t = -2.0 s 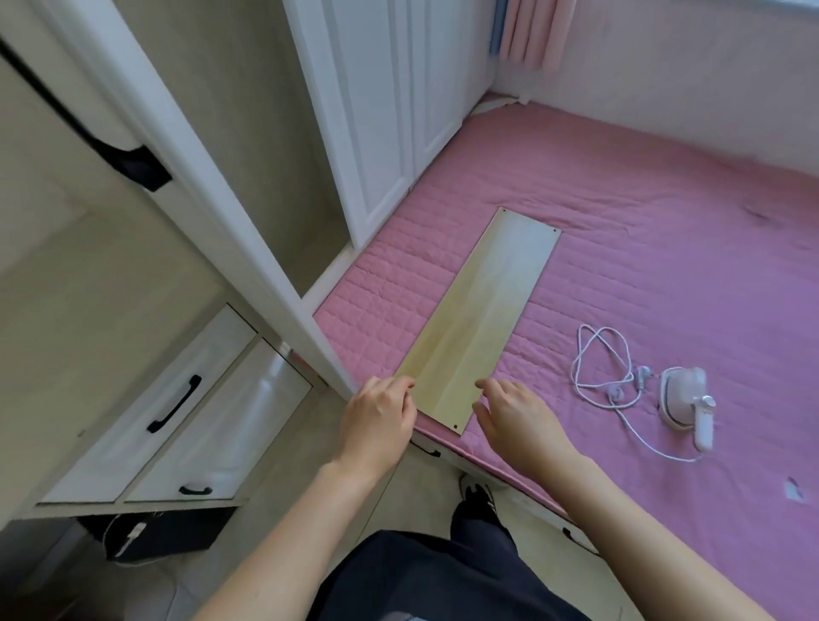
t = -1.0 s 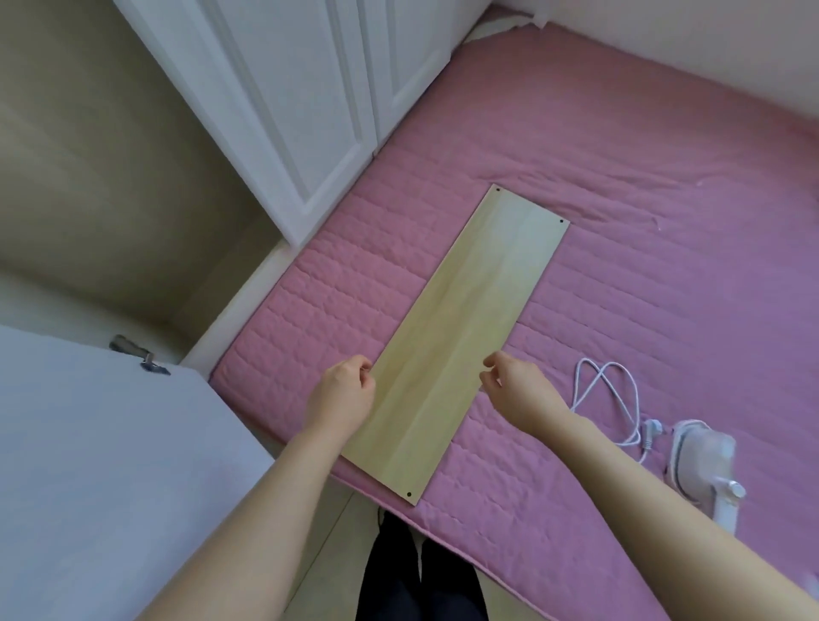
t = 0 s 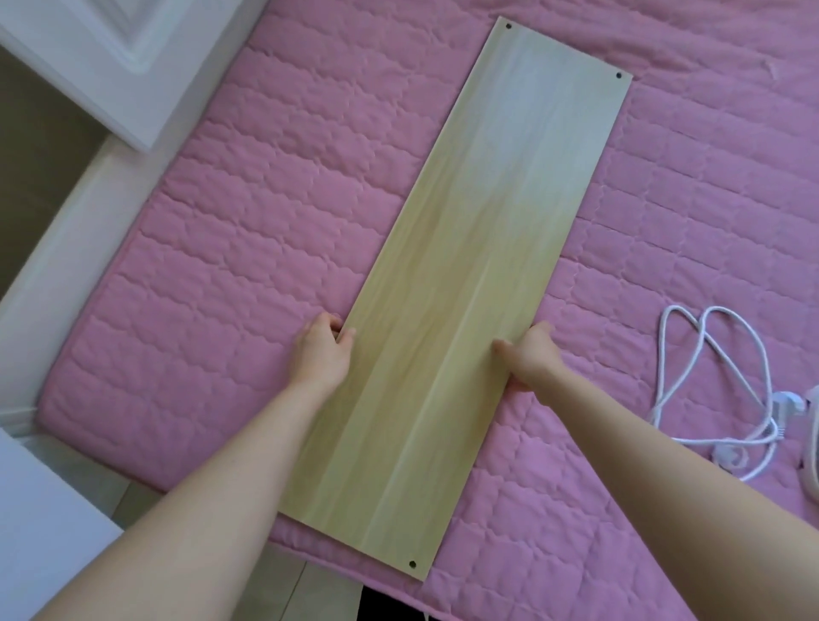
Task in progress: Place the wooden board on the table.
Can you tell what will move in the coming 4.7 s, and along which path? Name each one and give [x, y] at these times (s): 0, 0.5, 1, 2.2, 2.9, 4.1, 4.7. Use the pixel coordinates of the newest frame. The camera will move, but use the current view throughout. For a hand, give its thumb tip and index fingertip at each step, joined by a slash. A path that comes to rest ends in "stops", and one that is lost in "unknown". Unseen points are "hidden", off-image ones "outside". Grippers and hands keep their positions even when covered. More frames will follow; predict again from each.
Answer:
light wooden board: [461, 288] [451, 337] [440, 393] [435, 464] [455, 596] outside hidden
left hand: [348, 327]/[337, 324] [350, 392]/[332, 385] [338, 445]/[332, 422] [380, 457]/[354, 425] [405, 600]/[396, 582] outside unknown
right hand: [499, 340]/[528, 339] [500, 397]/[524, 391] [507, 471]/[508, 469] [506, 478]/[512, 449] [466, 529]/[423, 505] outside unknown

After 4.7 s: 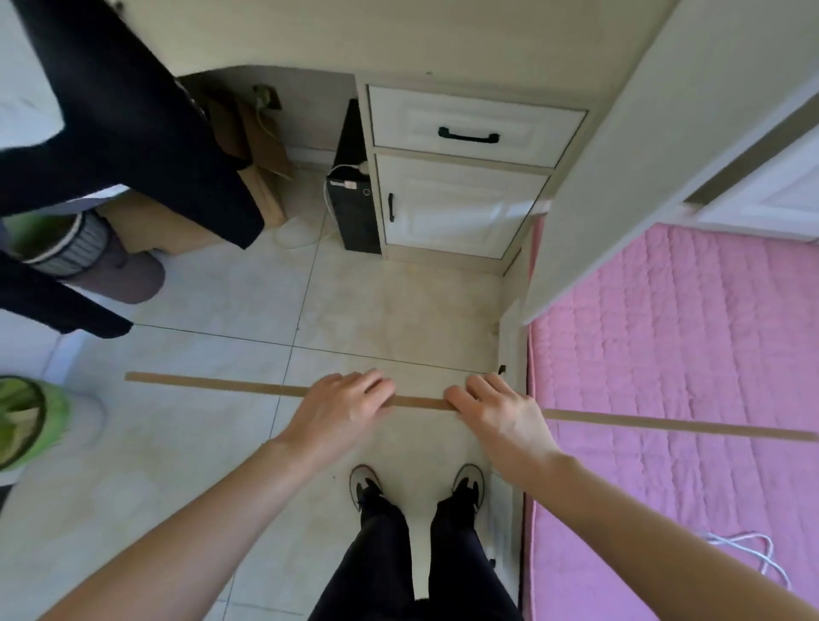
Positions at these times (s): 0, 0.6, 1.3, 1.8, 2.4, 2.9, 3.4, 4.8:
light wooden board: [435, 403] [234, 422] [110, 236] [88, 64] outside outside outside outside
left hand: [385, 408]/[381, 402] [192, 422]/[189, 414] [54, 209]/[56, 219] [49, 25]/[50, 43] outside outside outside outside
right hand: [482, 429]/[460, 410] [272, 423]/[250, 412] [134, 230]/[115, 211] [120, 60]/[98, 35] outside outside outside outside

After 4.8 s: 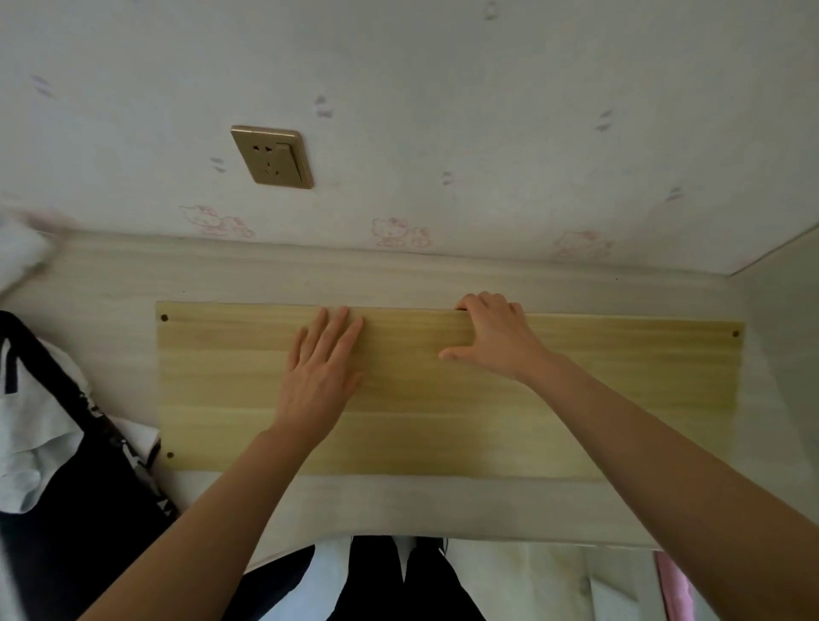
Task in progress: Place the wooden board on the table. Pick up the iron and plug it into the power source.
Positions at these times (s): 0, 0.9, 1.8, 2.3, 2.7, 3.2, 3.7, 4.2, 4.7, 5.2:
light wooden board: [445, 394] [415, 392] [401, 386] [402, 375] [389, 370] [382, 371] [392, 373] [387, 381] stops
left hand: [358, 373]/[353, 319] [338, 367]/[336, 339] [311, 379]/[305, 349] [307, 368]/[303, 335] [295, 362]/[293, 329] [297, 362]/[293, 329] [309, 369]/[304, 338] [318, 384]/[303, 350] [369, 446]/[368, 413] [414, 601]/[429, 575]
right hand: [438, 351]/[457, 307] [408, 353]/[424, 317] [452, 399]/[448, 365] [439, 392]/[439, 361] [424, 389]/[426, 359] [445, 384]/[468, 351] [456, 384]/[477, 349] [464, 412]/[482, 372] [519, 475]/[528, 431] outside

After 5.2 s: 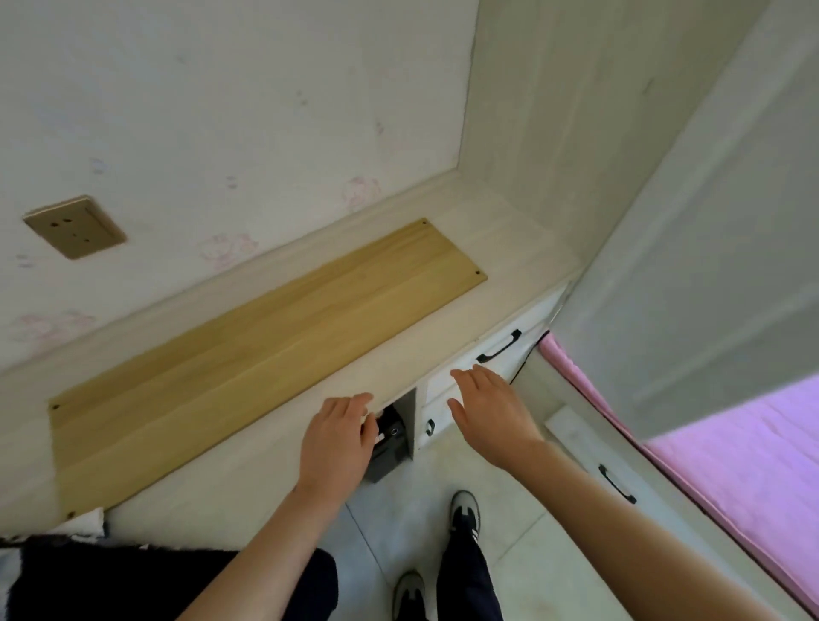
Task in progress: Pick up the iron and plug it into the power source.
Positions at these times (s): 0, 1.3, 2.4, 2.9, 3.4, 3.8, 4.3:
left hand: [370, 421]/[370, 402] outside outside outside outside outside outside
right hand: [451, 395]/[455, 365] outside outside outside outside outside outside

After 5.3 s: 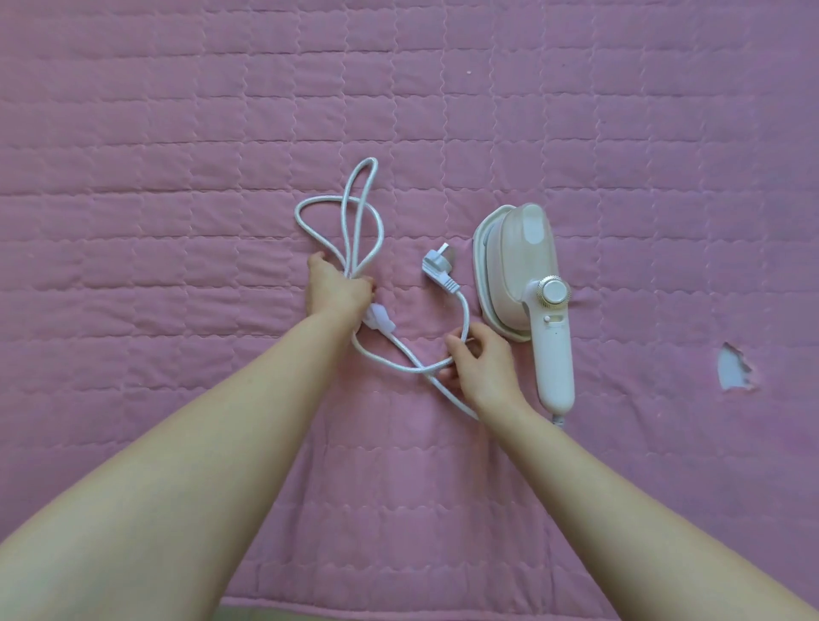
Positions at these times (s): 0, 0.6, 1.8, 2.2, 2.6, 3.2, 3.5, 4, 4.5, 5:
small cream handheld iron: [534, 282] [534, 282] [534, 282] [527, 278] [525, 281] [536, 304] [533, 342] [631, 446] hidden hidden
oval white iron rest tray: [485, 277] [485, 277] [485, 277] [485, 277] [485, 277] [479, 309] [468, 351] [447, 433] hidden hidden
white power cord with plug: [353, 262] [416, 324] [419, 308] [433, 267] [446, 268] [445, 305] [430, 352] [346, 478] hidden hidden
left hand: [367, 285]/[333, 260] [454, 353]/[444, 336] [440, 327]/[449, 326] [454, 281]/[464, 275] [473, 279]/[479, 287] [475, 308]/[480, 318] [462, 356]/[468, 377] [438, 479]/[452, 507] unknown
right hand: [452, 341]/[448, 348] [455, 273]/[450, 305] [484, 284]/[478, 270] [548, 286]/[563, 257] [534, 298]/[547, 323] [556, 380]/[559, 385] [576, 455]/[589, 463] unknown

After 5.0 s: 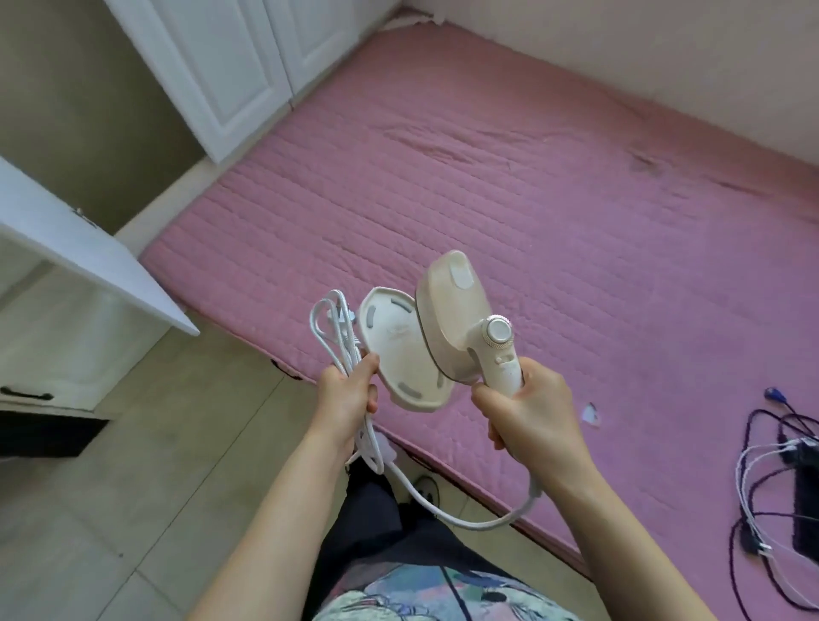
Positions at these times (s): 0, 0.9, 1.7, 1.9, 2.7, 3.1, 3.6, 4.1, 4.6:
small cream handheld iron: [468, 323] outside outside outside outside outside outside outside outside
oval white iron rest tray: [402, 348] outside outside outside outside outside outside outside outside
white power cord with plug: [346, 364] outside outside outside outside outside outside outside outside
left hand: [377, 356]/[380, 371] outside outside outside outside outside outside outside outside
right hand: [482, 394]/[484, 393] [19, 582]/[27, 592] outside outside outside outside outside outside outside

